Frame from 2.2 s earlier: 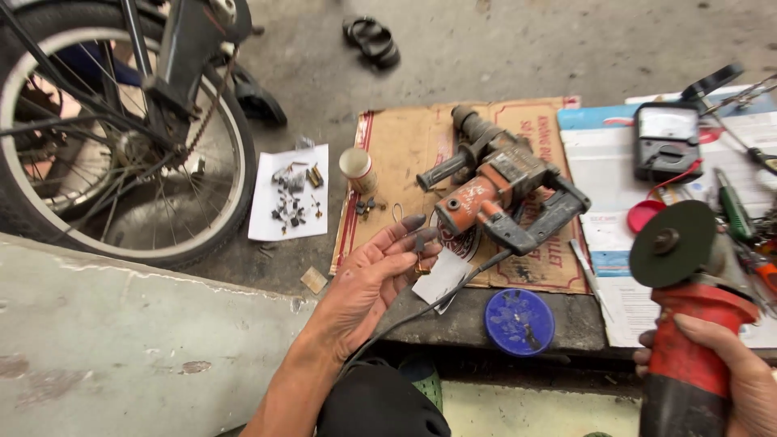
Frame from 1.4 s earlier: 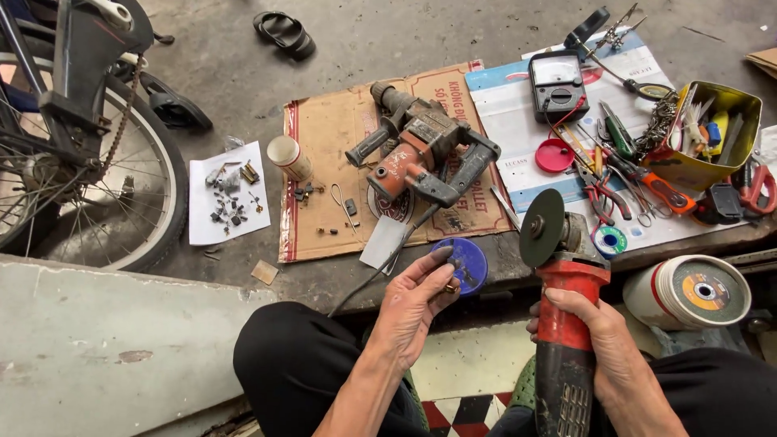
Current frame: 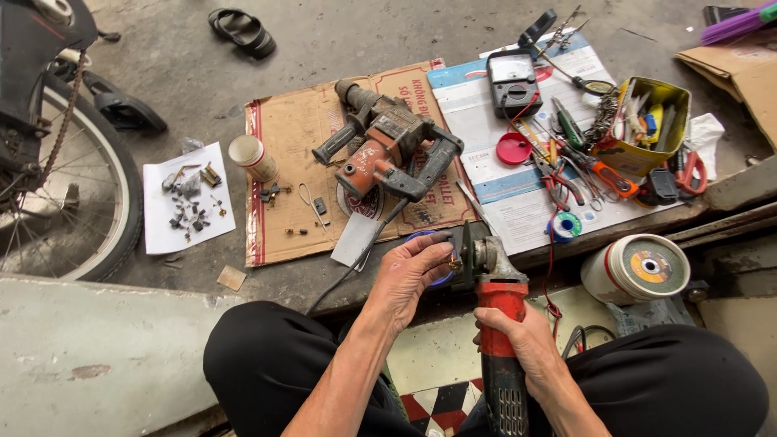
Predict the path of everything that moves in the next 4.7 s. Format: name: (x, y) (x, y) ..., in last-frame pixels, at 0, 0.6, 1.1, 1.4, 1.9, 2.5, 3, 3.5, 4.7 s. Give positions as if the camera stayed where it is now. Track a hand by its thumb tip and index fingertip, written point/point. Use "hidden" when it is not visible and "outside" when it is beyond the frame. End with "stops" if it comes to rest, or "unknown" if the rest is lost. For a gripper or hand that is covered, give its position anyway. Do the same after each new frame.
small carbon brush with spring and brass cap: (454, 259) (450, 263) (447, 255) (454, 246) (455, 244) (458, 243) (457, 243) (457, 243) (452, 247)

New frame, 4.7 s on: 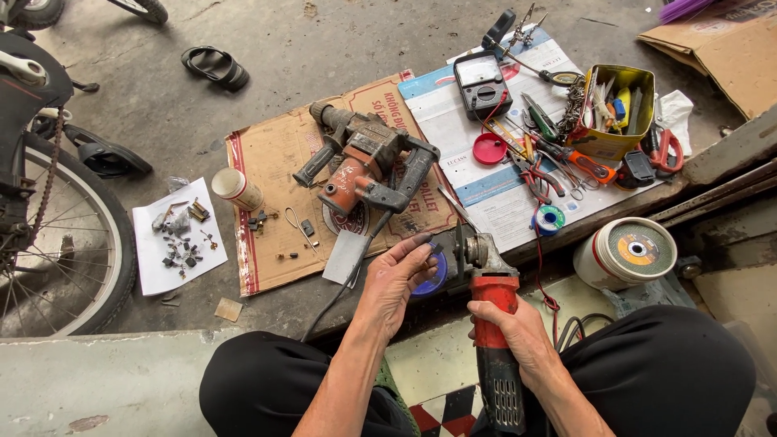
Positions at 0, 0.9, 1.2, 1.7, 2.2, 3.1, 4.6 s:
small carbon brush with spring and brass cap: (433, 254) (425, 256) (424, 261) (418, 257) (416, 259) (416, 261) (422, 268)
left hand: (425, 250)/(428, 238) (417, 260)/(423, 246) (414, 260)/(420, 242) (408, 255)/(418, 252) (405, 255)/(414, 247) (405, 256)/(418, 252) (415, 265)/(423, 250)

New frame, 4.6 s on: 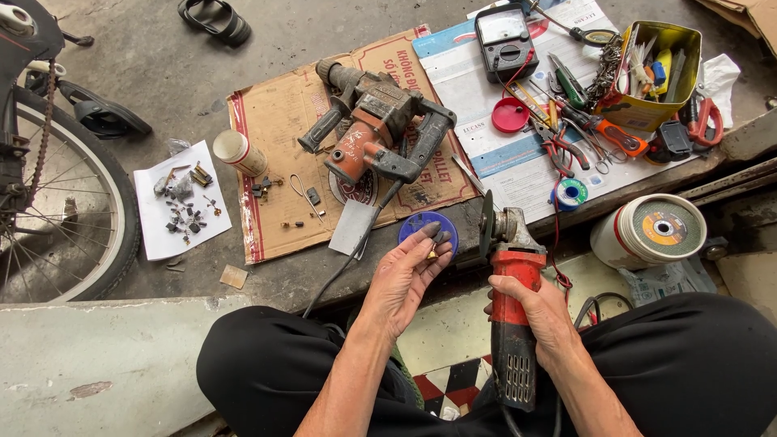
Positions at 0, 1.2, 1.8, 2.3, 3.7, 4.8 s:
red and black angle grinder: (514, 296) (518, 298) (517, 273) (523, 301) (516, 301) (505, 304)
small carbon brush with spring and brass cap: (435, 244) hidden hidden (443, 196) (425, 235) (447, 238)
left hand: (427, 241)/(436, 225) (444, 147)/(405, 94) (456, 59)/(385, 7) (435, 194)/(441, 170) (413, 235)/(421, 230) (445, 230)/(447, 220)
right hand: (497, 282)/(499, 282) (505, 288)/(503, 288) (501, 273)/(501, 269) (511, 288)/(508, 288) (500, 288)/(501, 288) (487, 292)/(488, 293)

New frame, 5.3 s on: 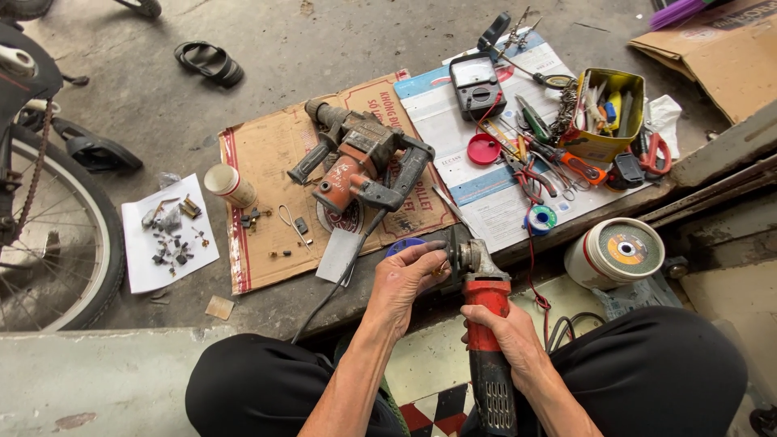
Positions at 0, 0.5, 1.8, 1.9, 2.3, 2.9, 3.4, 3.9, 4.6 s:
small carbon brush with spring and brass cap: (446, 261) (445, 261) (444, 255) (444, 254) (445, 256) (443, 256) (443, 257) (442, 259) (423, 280)
left hand: (440, 255)/(442, 246) (440, 254)/(437, 240) (442, 249)/(436, 235) (442, 249)/(436, 235) (442, 250)/(436, 236) (441, 251)/(435, 234) (441, 251)/(435, 236) (440, 253)/(432, 236) (415, 273)/(412, 254)

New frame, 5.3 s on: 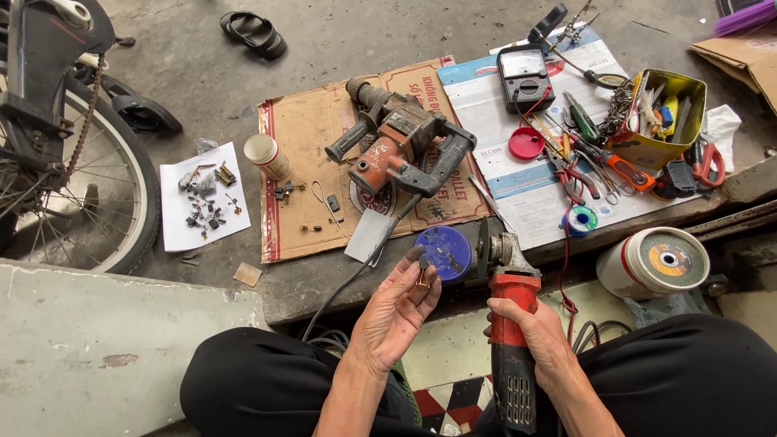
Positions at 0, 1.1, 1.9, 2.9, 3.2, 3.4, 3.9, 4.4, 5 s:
small carbon brush with spring and brass cap: (422, 269) (420, 273) (424, 272) (455, 266) (460, 268) (462, 275) (460, 266) (450, 277) (442, 269)
left hand: (412, 269)/(419, 252) (419, 289)/(412, 249) (425, 284)/(422, 263) (448, 278)/(448, 254) (448, 268)/(447, 253) (454, 267)/(456, 258) (440, 262)/(449, 258) (444, 266)/(447, 254) (433, 265)/(437, 252)

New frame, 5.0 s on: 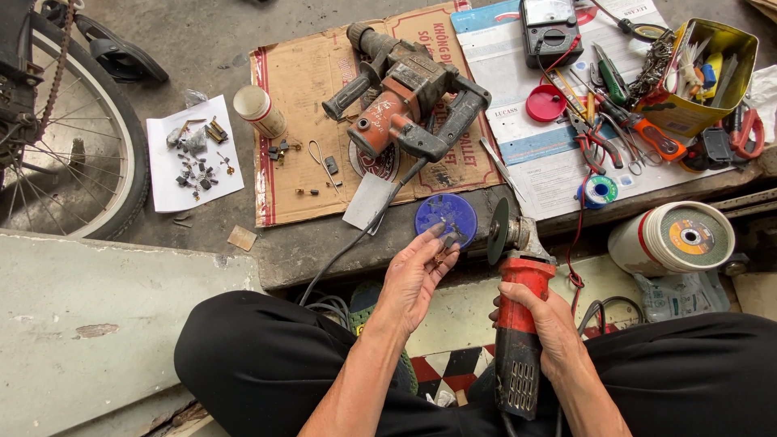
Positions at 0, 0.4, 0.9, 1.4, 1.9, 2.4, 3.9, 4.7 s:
small carbon brush with spring and brass cap: (446, 245) (448, 241) (454, 243) (453, 252) (455, 248) (457, 237) (481, 230) (477, 232)
left hand: (435, 242)/(441, 227) (447, 247)/(444, 226) (450, 244)/(449, 232) (442, 240)/(449, 230) (450, 238)/(452, 232) (454, 233)/(457, 229) (481, 222)/(482, 213) (478, 222)/(479, 215)

